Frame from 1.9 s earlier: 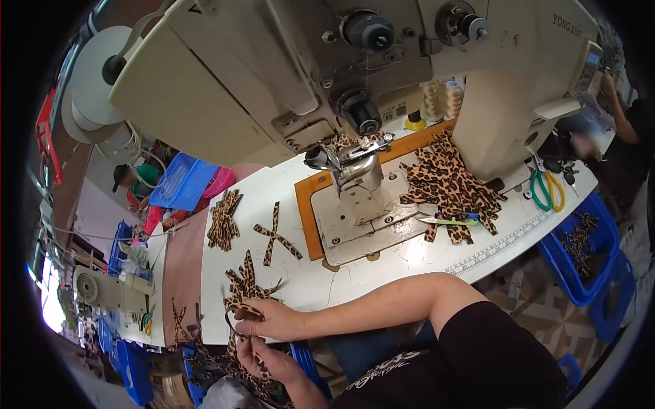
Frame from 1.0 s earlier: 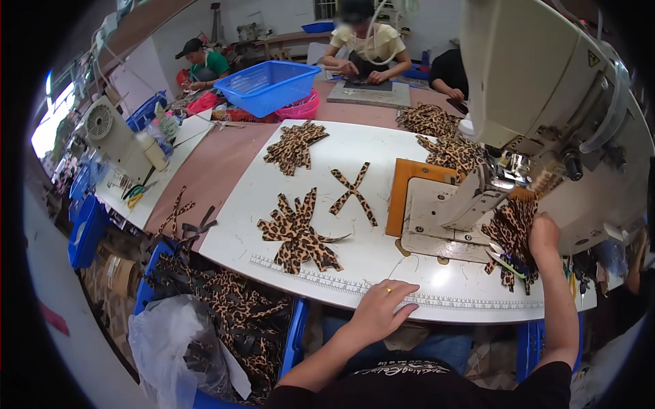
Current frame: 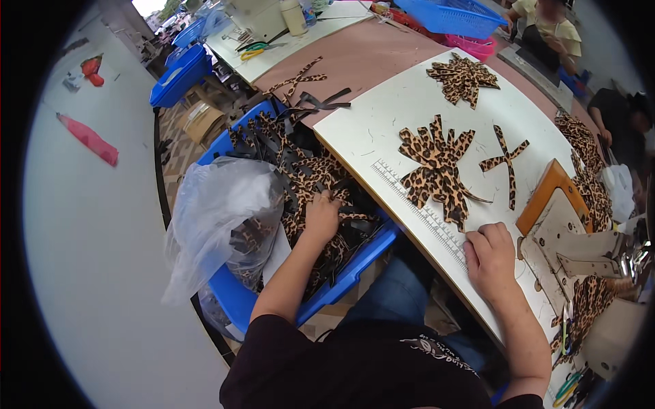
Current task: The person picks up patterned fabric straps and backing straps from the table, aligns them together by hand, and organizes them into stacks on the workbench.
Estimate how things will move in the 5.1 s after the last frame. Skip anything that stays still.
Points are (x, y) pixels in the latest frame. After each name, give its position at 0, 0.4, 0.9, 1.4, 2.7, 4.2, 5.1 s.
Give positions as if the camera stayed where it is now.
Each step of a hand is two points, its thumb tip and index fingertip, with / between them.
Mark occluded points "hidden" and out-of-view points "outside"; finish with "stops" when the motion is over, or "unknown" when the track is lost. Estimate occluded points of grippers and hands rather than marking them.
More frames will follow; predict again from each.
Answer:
leopard-print cross strap: hidden (318, 196) (399, 170) (458, 183) (600, 274) hidden hidden
leopard-print cross strap: hidden hidden hidden hidden hidden (307, 173) (536, 203)
left hand: (340, 219)/(339, 201) (309, 182)/(310, 179) (360, 126)/(378, 128) (439, 210)/(450, 196) (454, 181)/(456, 173) (318, 192)/(313, 196) (510, 239)/(527, 238)
right hand: (470, 245)/(472, 237) (472, 243)/(474, 236) (441, 228)/(448, 197) (480, 187)/(461, 184) (605, 286)/(616, 281) (463, 244)/(462, 233) (539, 218)/(524, 226)

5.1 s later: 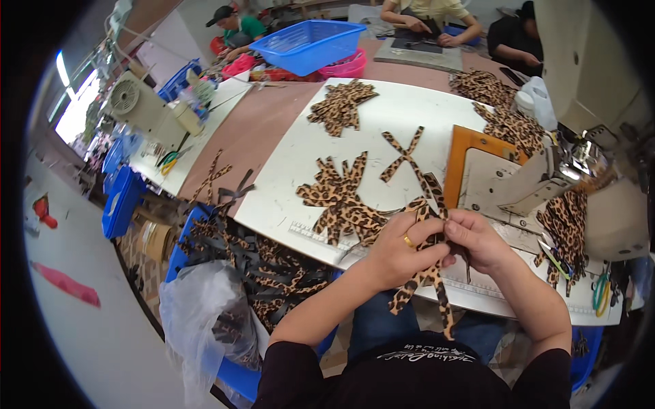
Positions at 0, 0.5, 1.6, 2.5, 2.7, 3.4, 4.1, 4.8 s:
leopard-print cross strap: (438, 210) (490, 185) (344, 201) hidden hidden hidden hidden hidden
leopard-print cross strap: (428, 268) (466, 252) (466, 263) (459, 276) (412, 240) (351, 206) hidden hidden
leopard-print cross strap: (381, 235) (400, 239) (396, 251) (384, 266) (364, 288) (416, 285) (550, 269) hidden
left hand: (430, 255)/(443, 247) (445, 242)/(456, 224) (325, 196)/(305, 178) (374, 284)/(374, 257) (353, 303)/(355, 278) (408, 290)/(403, 293) (512, 296)/(513, 295) (532, 385)/(549, 367)
right hand: (447, 223)/(439, 235) (498, 185)/(491, 186) (472, 252)/(477, 233) (469, 281)/(471, 270) (425, 246)/(430, 234) (428, 297)/(425, 284) (553, 277)/(554, 265) (571, 365)/(582, 316)

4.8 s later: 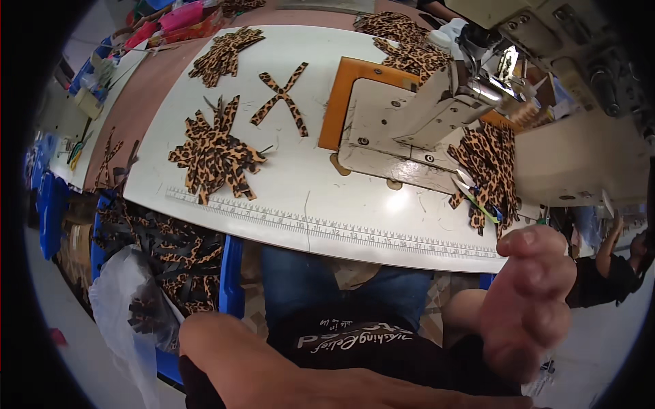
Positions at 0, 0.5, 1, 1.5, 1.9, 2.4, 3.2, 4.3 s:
leopard-print cross strap: hidden hidden hidden hidden (176, 285) (107, 287) (231, 249) (185, 167)
left hand: outside/(462, 398) outside (121, 374)/(110, 364) (209, 278)/(193, 267) (182, 285)/(176, 284) (106, 287)/(105, 279) (231, 307)/(228, 307) (188, 289)/(187, 280)

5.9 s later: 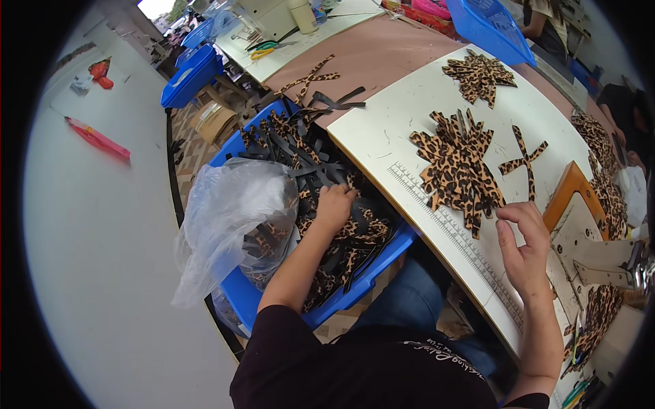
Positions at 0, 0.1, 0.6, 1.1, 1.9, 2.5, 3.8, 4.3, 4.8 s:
leopard-print cross strap: hidden hidden hidden (303, 183) (430, 220) (556, 245) (602, 304) hidden hidden
leopard-print cross strap: hidden hidden hidden (304, 184) (411, 213) (410, 150) (453, 158) hidden hidden
leopard-print cross strap: hidden hidden hidden hidden hidden hidden (352, 181) (365, 201) (446, 137)
left hand: (348, 199)/(356, 192) (342, 203)/(351, 195) (352, 206)/(359, 196) (310, 186)/(308, 176) (438, 225)/(437, 203) (425, 143)/(421, 125) (359, 186)/(359, 182) (358, 205)/(358, 192) (443, 139)/(438, 119)
right hand: (505, 222)/(504, 215) (506, 221)/(506, 213) (486, 224)/(486, 217) (481, 247)/(480, 241) (443, 237)/(448, 238) (560, 262)/(560, 253) (610, 307)/(623, 289) (566, 309)/(571, 299) (552, 303)/(558, 299)

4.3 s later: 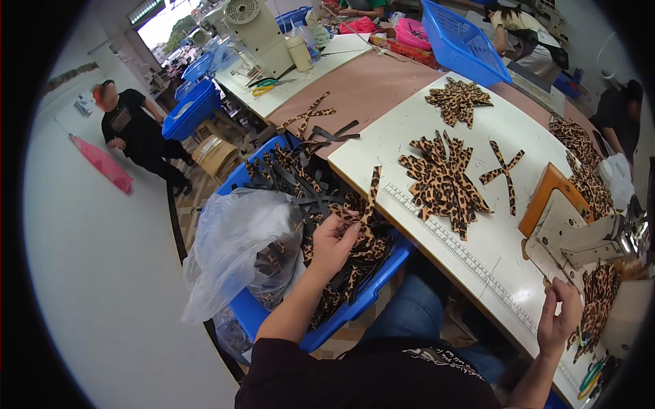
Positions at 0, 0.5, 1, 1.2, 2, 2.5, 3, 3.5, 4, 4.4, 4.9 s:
leopard-print cross strap: (362, 222) (428, 161) (433, 175) hidden hidden hidden hidden hidden hidden hidden hidden
tangled bunch of leopard-print straps: hidden hidden hidden hidden (341, 225) (315, 219) (308, 251) (313, 242) (313, 228) hidden hidden
small stack of leopard-print cross straps: hidden hidden hidden hidden hidden hidden hidden hidden (328, 210) (317, 210) (312, 157)
left hand: (357, 226)/(356, 214) (425, 162)/(421, 146) (376, 171)/(345, 149) (348, 202)/(336, 189) (352, 212)/(336, 194) (293, 199)/(277, 182) (301, 262)/(277, 245) (314, 246)/(295, 211) (359, 226)/(338, 223) (312, 206)/(311, 214) (305, 171)/(300, 164)
right hand: (555, 290)/(558, 280) (542, 290)/(546, 284) (526, 291)/(529, 285) (532, 293)/(536, 285) (517, 295)/(519, 291) (515, 304)/(516, 298) (523, 310)/(523, 305) (519, 308)/(520, 303) (519, 300)/(522, 296) (513, 306)/(518, 301) (505, 305)/(510, 300)

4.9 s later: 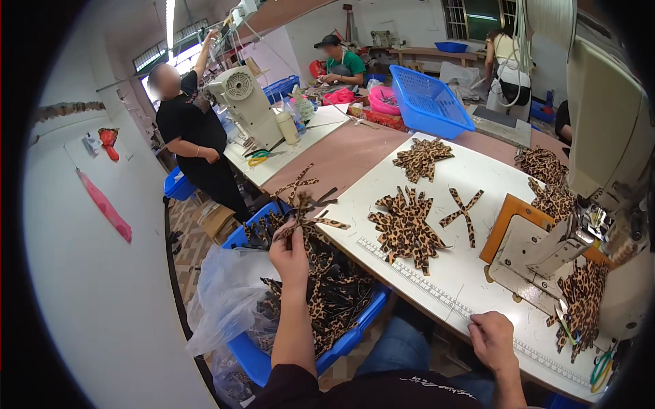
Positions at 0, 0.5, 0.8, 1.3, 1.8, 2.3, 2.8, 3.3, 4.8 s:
small stack of leopard-print cross straps: (303, 221) (304, 239) (305, 242) (309, 237) (318, 256) (407, 212) (453, 226) (509, 192) (605, 283)
black-backed leopard-print cross strap: hidden hidden hidden hidden hidden hidden (433, 228) (453, 293) (468, 272)
left hand: (297, 231)/(294, 226) (299, 247)/(296, 241) (294, 244)/(290, 237) (304, 240)/(298, 232) (309, 257)/(306, 250) (403, 218)/(402, 209) (440, 227)/(441, 230) (478, 287)/(472, 288) (474, 255)/(471, 256)
right hand: (471, 329)/(474, 323) (455, 332)/(457, 324) (449, 322)/(450, 314) (395, 284)/(392, 269) (374, 282)/(373, 266) (427, 229)/(427, 224) (451, 233)/(452, 229) (507, 184)/(505, 182) (604, 287)/(596, 294)

